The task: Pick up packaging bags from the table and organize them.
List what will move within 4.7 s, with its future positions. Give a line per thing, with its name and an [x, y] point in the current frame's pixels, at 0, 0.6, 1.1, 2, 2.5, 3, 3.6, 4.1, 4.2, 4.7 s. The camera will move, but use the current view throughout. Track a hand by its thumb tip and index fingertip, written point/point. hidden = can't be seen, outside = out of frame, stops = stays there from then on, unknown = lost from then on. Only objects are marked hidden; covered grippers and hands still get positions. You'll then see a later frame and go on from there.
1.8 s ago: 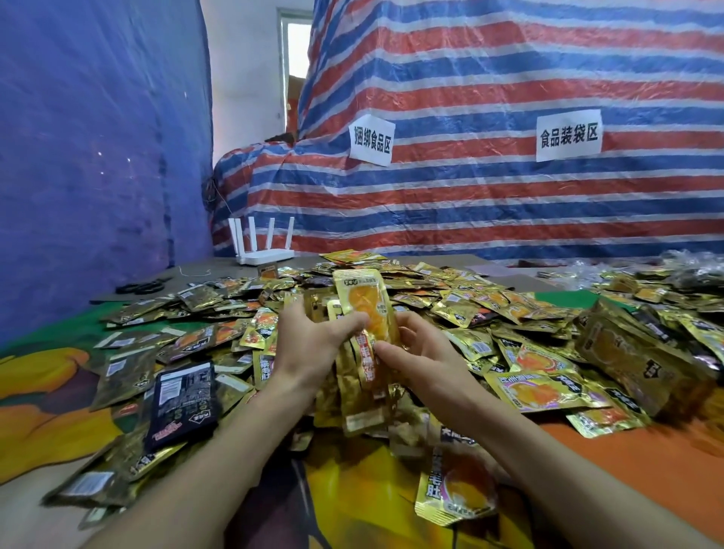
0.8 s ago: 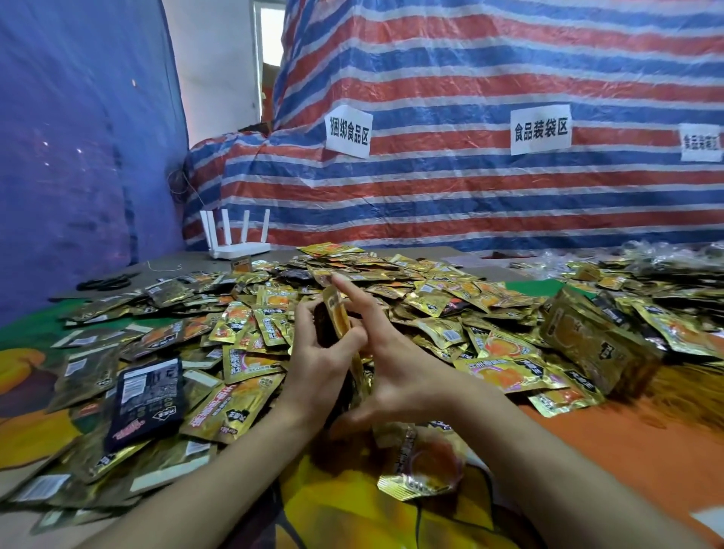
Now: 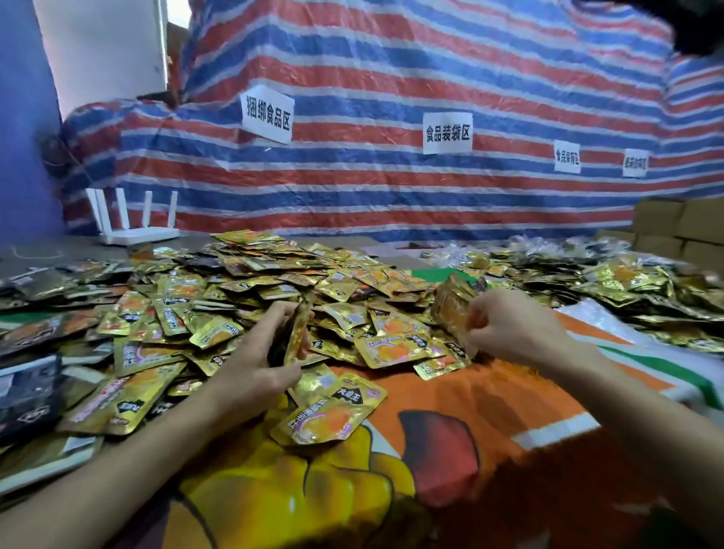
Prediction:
stack of gold snack packets: [294, 337] [284, 333] [268, 337] [263, 338] [248, 335] [246, 349] [233, 339] [238, 343] [235, 345] [236, 339]
left hand: [302, 365]/[313, 322] [293, 367]/[305, 323] [278, 364]/[296, 313] [282, 353]/[294, 312] [267, 326]/[286, 306] [267, 338]/[287, 323] [248, 323]/[272, 308] [253, 328]/[277, 318] [251, 331]/[274, 324] [246, 322]/[268, 313]
right hand: [478, 339]/[476, 342] [555, 372]/[553, 374] [537, 371]/[537, 371] [475, 314]/[470, 307] [283, 312]/[294, 301] [293, 329]/[289, 322] [302, 321]/[287, 314] [262, 344]/[262, 338] [273, 316]/[273, 326] [281, 319]/[276, 277]

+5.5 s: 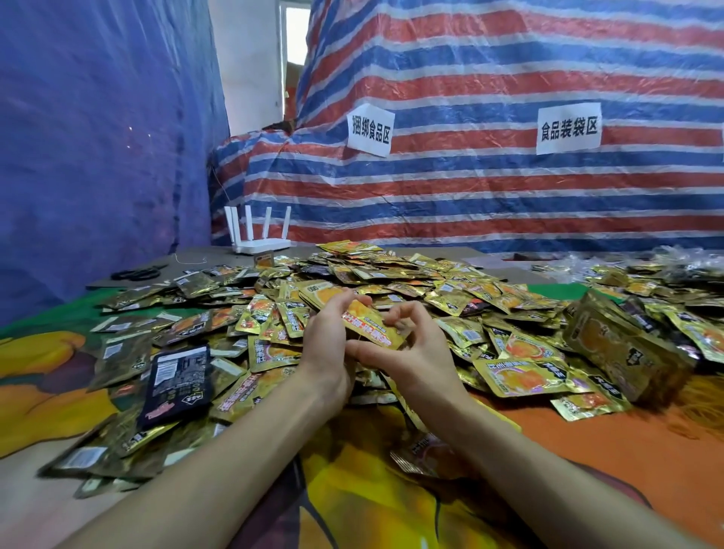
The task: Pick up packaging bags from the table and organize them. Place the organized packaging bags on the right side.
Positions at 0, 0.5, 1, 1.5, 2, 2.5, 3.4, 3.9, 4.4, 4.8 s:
stack of gold snack packets: [356, 319] [363, 326] [446, 316] [586, 337] [606, 355] stops
bundle of gold and orange snack packets: hidden hidden hidden hidden hidden hidden [474, 302] [475, 291] [400, 344] [402, 325]
left hand: [355, 287]/[375, 301] [352, 290]/[386, 303] [384, 284]/[401, 298] [393, 388]/[416, 389] [359, 343]/[369, 301] [330, 338]/[327, 312] [323, 325]/[320, 314] [322, 277]/[314, 274] [346, 293]/[344, 263] [379, 329]/[379, 274]
right hand: [345, 350]/[378, 322] [371, 314]/[378, 320] [438, 326]/[450, 312] [593, 338]/[606, 323] [455, 361]/[457, 317] [458, 343]/[463, 346] [481, 287]/[484, 278] [486, 277]/[487, 270] [403, 316]/[384, 308] [422, 297]/[399, 290]

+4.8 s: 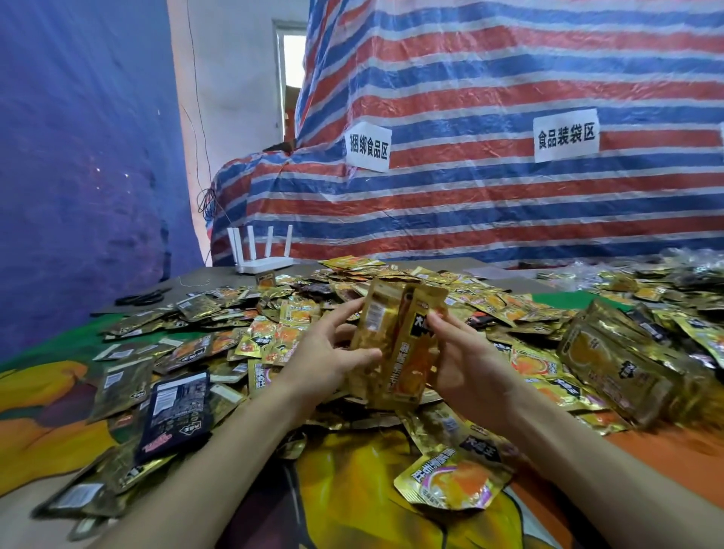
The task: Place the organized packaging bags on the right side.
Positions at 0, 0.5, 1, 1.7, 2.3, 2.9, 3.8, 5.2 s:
bundle of gold and orange snack packets: [402, 344] [411, 343] [382, 358] [332, 349] [322, 340] [362, 374] [346, 370] [365, 335]
left hand: [379, 349]/[376, 294] [423, 338]/[409, 316] [394, 386]/[410, 366] [358, 351]/[351, 309] [346, 345]/[346, 317] [381, 390]/[404, 368] [364, 370]/[386, 344] [357, 298]/[393, 319]
right hand: [420, 315]/[398, 308] [411, 313]/[412, 289] [393, 339]/[389, 296] [392, 411]/[395, 404] [391, 387]/[389, 397] [410, 350]/[407, 344] [422, 356]/[423, 352] [346, 360]/[370, 318]

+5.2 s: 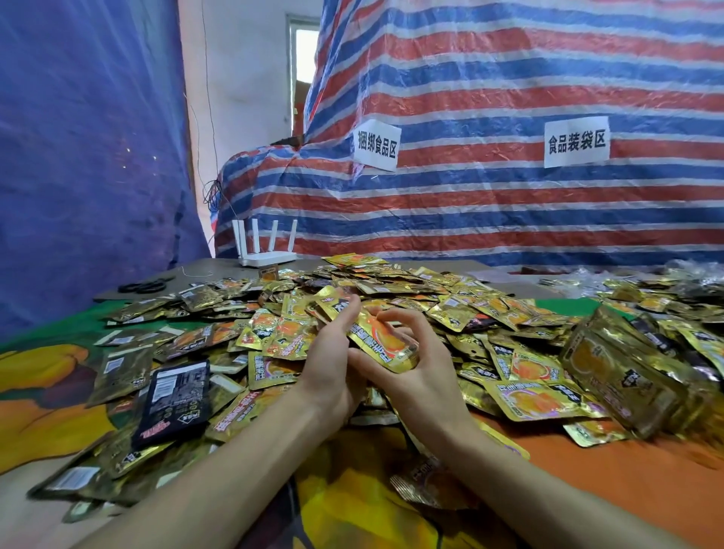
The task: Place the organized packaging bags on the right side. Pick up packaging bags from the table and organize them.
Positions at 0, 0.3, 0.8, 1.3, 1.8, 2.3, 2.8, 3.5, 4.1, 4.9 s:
bundle of gold and orange snack packets: [368, 331] [359, 328] [383, 359] [549, 347] [579, 355] [587, 368] stops
bundle of gold and black snack packets: hidden hidden hidden hidden hidden hidden [386, 347] [436, 312] [393, 340] [382, 349]
yellow snack packet with pink lettering: hidden hidden hidden hidden hidden hidden hidden [364, 342] [356, 455] [356, 455]
left hand: [361, 294]/[396, 317] [348, 290]/[382, 314] [399, 330]/[419, 336] [397, 334]/[404, 330] [357, 354]/[361, 324] [354, 390]/[348, 330] [342, 359]/[352, 338] [353, 317]/[358, 309] [288, 295]/[289, 294] [352, 321]/[340, 317]
right hand: [347, 355]/[373, 314] [367, 366]/[373, 321] [384, 355]/[374, 345] [548, 344]/[560, 343] [572, 350]/[606, 328] [414, 388]/[417, 340] [383, 355]/[379, 329] [442, 297]/[450, 281] [405, 312]/[396, 309] [399, 316]/[392, 316]

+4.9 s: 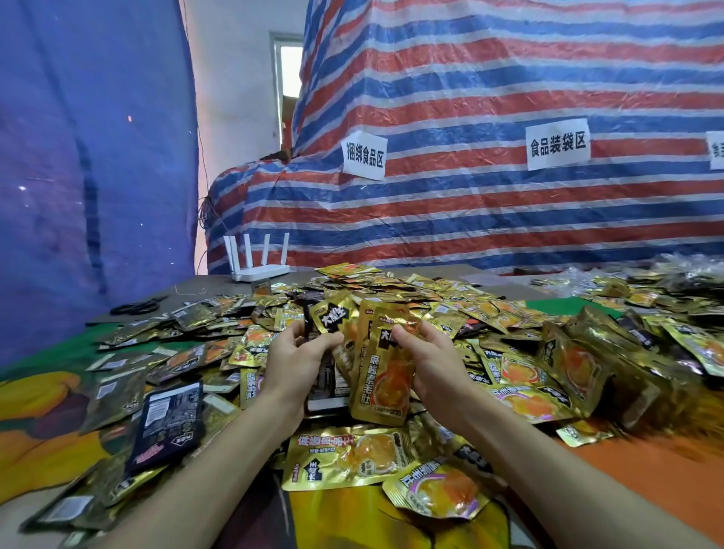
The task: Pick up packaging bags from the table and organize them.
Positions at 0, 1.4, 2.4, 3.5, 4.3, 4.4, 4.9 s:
bundle of gold and black snack packets: [373, 360] [392, 361] [386, 362] [356, 376] [348, 380] stops
left hand: [342, 334]/[331, 330] [402, 388]/[418, 319] [400, 398]/[410, 317] [379, 368]/[365, 344] [372, 364]/[358, 344] [372, 367]/[340, 351] [381, 379]/[380, 345]
right hand: [389, 326]/[382, 326] [428, 369]/[407, 342] [688, 442]/[697, 437] [377, 358]/[386, 361] [370, 362]/[370, 355] [372, 364]/[372, 361] [401, 347]/[412, 365]

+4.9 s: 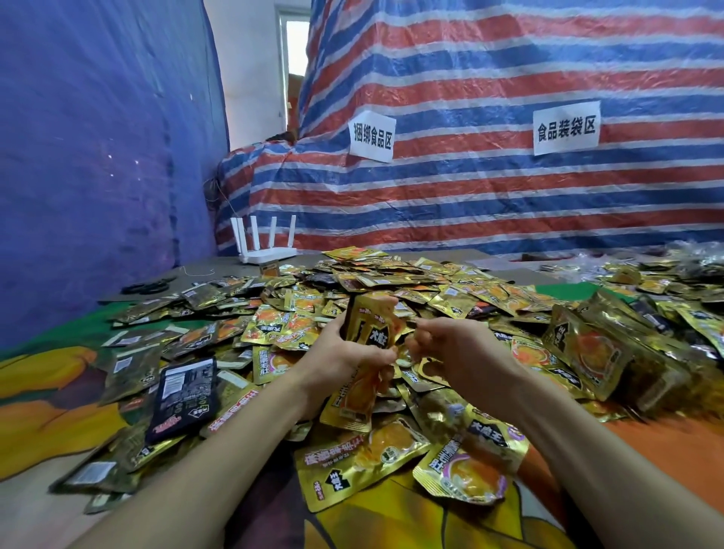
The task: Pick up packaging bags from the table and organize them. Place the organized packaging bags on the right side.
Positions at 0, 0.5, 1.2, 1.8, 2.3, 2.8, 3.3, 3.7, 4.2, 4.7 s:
bundle of gold and black snack packets: [362, 360] [370, 355] [324, 321] [369, 327] [363, 328] [425, 352] [551, 330] [545, 337] [591, 352] [591, 352]
left hand: [392, 357]/[392, 324] [405, 351]/[413, 346] [333, 290]/[307, 287] [371, 298]/[389, 316] [374, 296]/[397, 318] [418, 327]/[408, 313] [422, 344]/[428, 314] [383, 337]/[388, 318] [358, 381]/[362, 331] [370, 357]/[379, 344]
right hand: [413, 326]/[424, 344] [415, 320]/[396, 288] [344, 370]/[354, 323] [352, 350]/[373, 315] [360, 352]/[376, 333] [414, 341]/[415, 326] [558, 335]/[568, 298] [522, 328]/[547, 307] [423, 349]/[430, 318] [440, 320]/[434, 320]

